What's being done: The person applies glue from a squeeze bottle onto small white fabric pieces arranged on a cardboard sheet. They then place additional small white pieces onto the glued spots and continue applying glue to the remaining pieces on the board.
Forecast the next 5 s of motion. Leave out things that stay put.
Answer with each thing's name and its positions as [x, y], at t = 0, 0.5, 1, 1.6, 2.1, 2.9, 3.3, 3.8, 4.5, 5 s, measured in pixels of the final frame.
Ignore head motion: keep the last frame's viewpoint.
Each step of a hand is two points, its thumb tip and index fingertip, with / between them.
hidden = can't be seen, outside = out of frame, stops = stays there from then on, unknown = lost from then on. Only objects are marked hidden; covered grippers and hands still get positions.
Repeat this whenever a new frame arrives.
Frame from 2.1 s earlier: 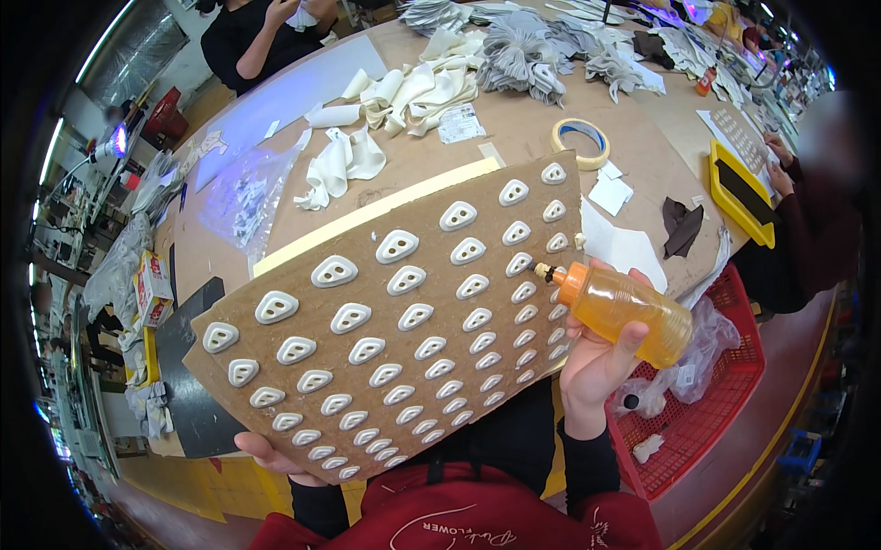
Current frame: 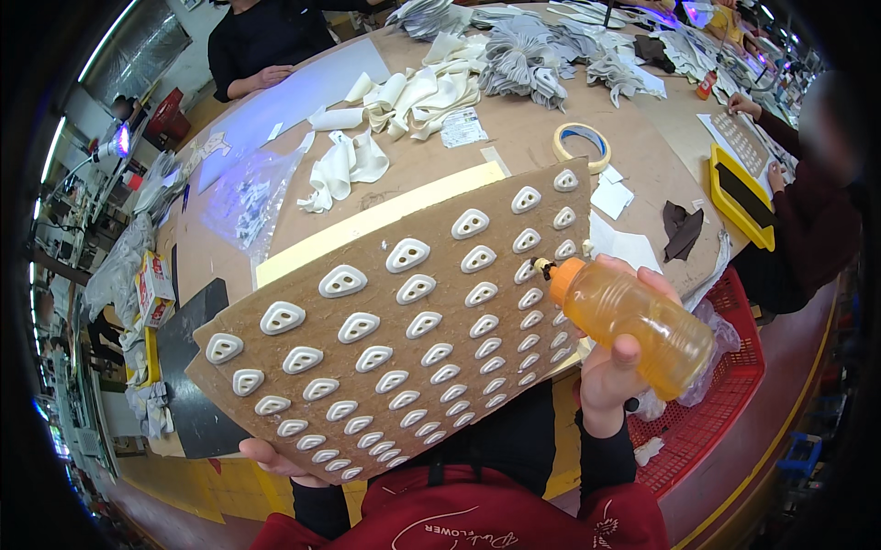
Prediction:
brown cardboard sheet with rows of white pieces: hidden [420, 333] [422, 333] [424, 342] [417, 350] [414, 354] [416, 350] [419, 343] [436, 360] [434, 362]
amber glue squeeze bottle with orange cap: [628, 320] [634, 316] [635, 316] [681, 301] [687, 331] [698, 337] [705, 319] [702, 319] [737, 289] [753, 303]
right hand: [627, 345]/[647, 261] [633, 335]/[650, 262] [647, 332]/[638, 268] [720, 319]/[681, 255] [722, 368]/[695, 272] [714, 387]/[704, 261] [720, 358]/[703, 252] [721, 345]/[704, 258] [784, 311]/[728, 230] [790, 334]/[746, 233]

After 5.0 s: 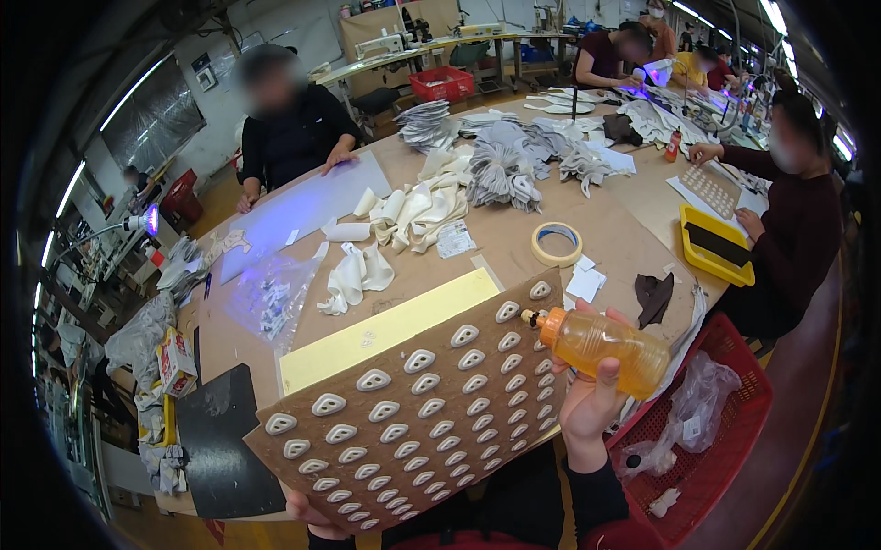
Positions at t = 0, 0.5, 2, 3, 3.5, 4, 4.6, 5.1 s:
brown cardboard sheet with rows of white pieces: [429, 408] [427, 407] [428, 407] [396, 364] [401, 366] [404, 367] stops
amber glue squeeze bottle with orange cap: [603, 348] [581, 363] [596, 352] [562, 411] [541, 402] [533, 405] [523, 415] [525, 404]
left hand: [280, 494]/[311, 439] [286, 492]/[309, 430] [287, 484]/[303, 434] [298, 398]/[329, 370] unknown
right hand: [617, 359]/[610, 306] [588, 381]/[591, 318] [591, 367]/[601, 310] [574, 418]/[569, 383] [551, 397]/[541, 384] [539, 403]/[537, 386] [515, 418]/[527, 392] [510, 407]/[527, 382]

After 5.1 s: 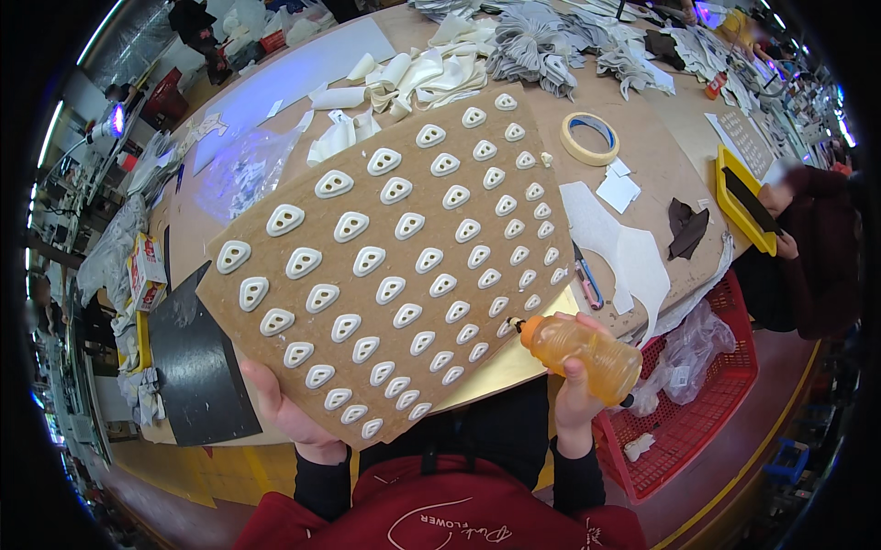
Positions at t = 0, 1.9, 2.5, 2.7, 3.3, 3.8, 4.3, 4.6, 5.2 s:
brown cardboard sheet with rows of white pieces: [406, 279] hidden [406, 289] [411, 292] [411, 298] [413, 297] [417, 301] [410, 294] [407, 299]
amber glue squeeze bottle with orange cap: [580, 355] [583, 340] [572, 364] [572, 366] [586, 351] [594, 352] [600, 346] [613, 342] [597, 328]
right hand: [562, 360]/[580, 316] [596, 345]/[586, 307] [567, 373]/[575, 320] [560, 383]/[575, 323] [569, 361]/[589, 309] [581, 357]/[596, 311] [609, 352]/[600, 302] [660, 334]/[597, 306] [622, 335]/[597, 289]

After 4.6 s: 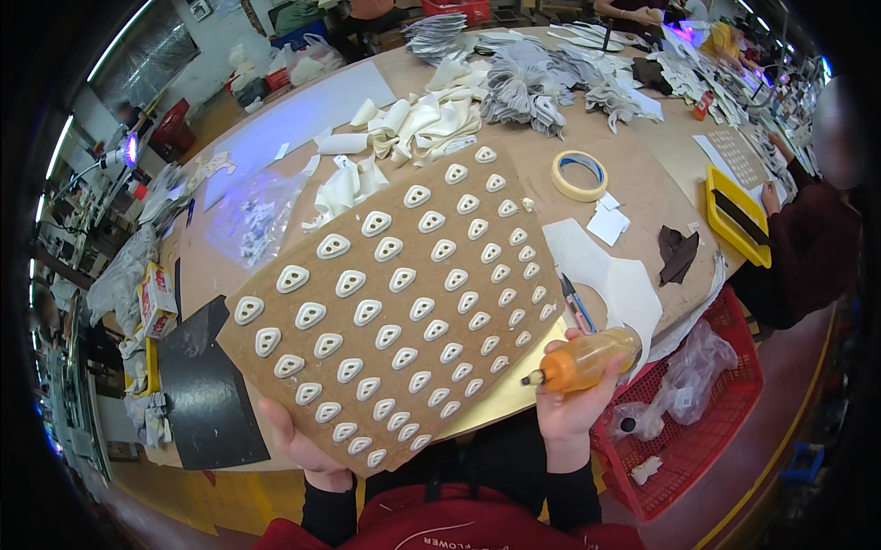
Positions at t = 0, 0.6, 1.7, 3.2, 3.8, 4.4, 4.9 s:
amber glue squeeze bottle with orange cap: [585, 362] [567, 349] [552, 372] [577, 344] [556, 378] [573, 343] [563, 345]
left hand: [258, 404]/[293, 346] [254, 408]/[286, 352] [255, 436]/[281, 369] unknown
right hand: [628, 351]/[570, 331] [587, 354]/[568, 316] [537, 390]/[553, 328] [582, 347]/[577, 308] [527, 395]/[558, 331] [602, 350]/[569, 305] [581, 355]/[564, 306]

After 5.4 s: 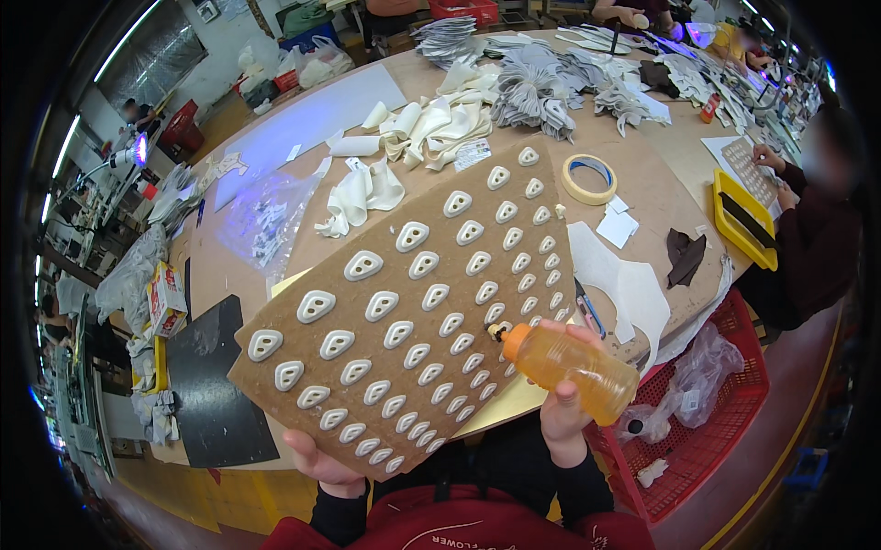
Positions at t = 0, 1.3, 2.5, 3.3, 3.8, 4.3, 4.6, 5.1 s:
brown cardboard sheet with rows of white pieces: [432, 340] [436, 340] [435, 345] [431, 345] [415, 339] [404, 329] [396, 334] [388, 327]
amber glue squeeze bottle with orange cap: [569, 367] [588, 350] [584, 343] [578, 334] [555, 320] [527, 312] [523, 295] [485, 278]
left hand: [278, 436]/[309, 366] [279, 440]/[307, 368] [278, 446]/[309, 375] [283, 445]/[310, 376] [273, 424]/[300, 364] [284, 407]/[290, 354] [270, 392]/[294, 342] unknown
right hand: [562, 394]/[567, 323] [569, 362]/[586, 309] [603, 355]/[583, 298] [567, 349]/[575, 280] [533, 330]/[555, 273] [511, 318]/[524, 276] [543, 288]/[523, 260] [485, 279]/[496, 247]

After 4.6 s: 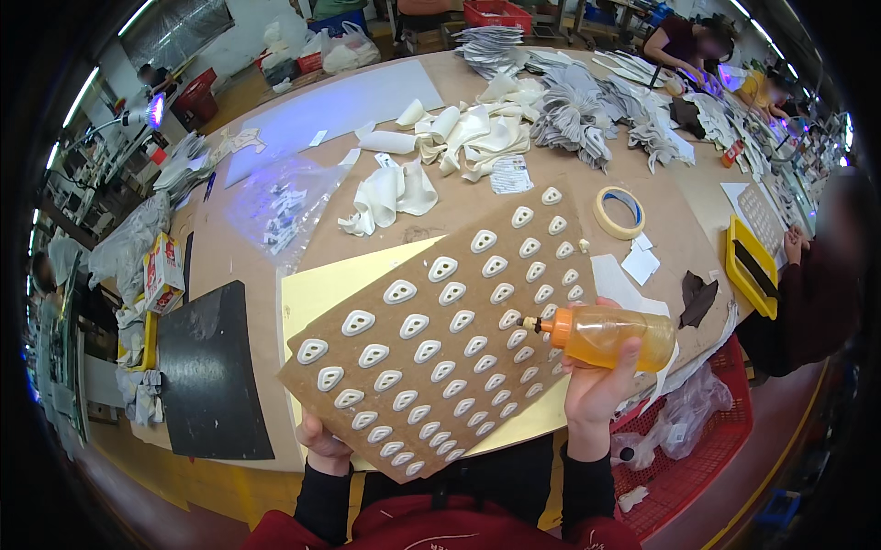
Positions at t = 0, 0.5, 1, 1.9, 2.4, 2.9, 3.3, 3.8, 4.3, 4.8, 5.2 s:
brown cardboard sheet with rows of white pieces: [454, 359] [445, 351] [436, 343] [428, 346] stops
amber glue squeeze bottle with orange cap: [608, 335] [575, 316] [540, 332] [538, 323] [546, 321] [535, 320] [555, 300] [542, 299] [508, 317] [522, 300] [520, 294]
right hand: [637, 335]/[604, 298] [586, 321]/[580, 283] [535, 345]/[549, 287] [522, 331]/[551, 276] [528, 330]/[557, 279] [561, 322]/[528, 284] [578, 298]/[561, 262] [555, 302]/[549, 261] [491, 328]/[524, 266] [499, 300]/[536, 251] [494, 302]/[530, 245]

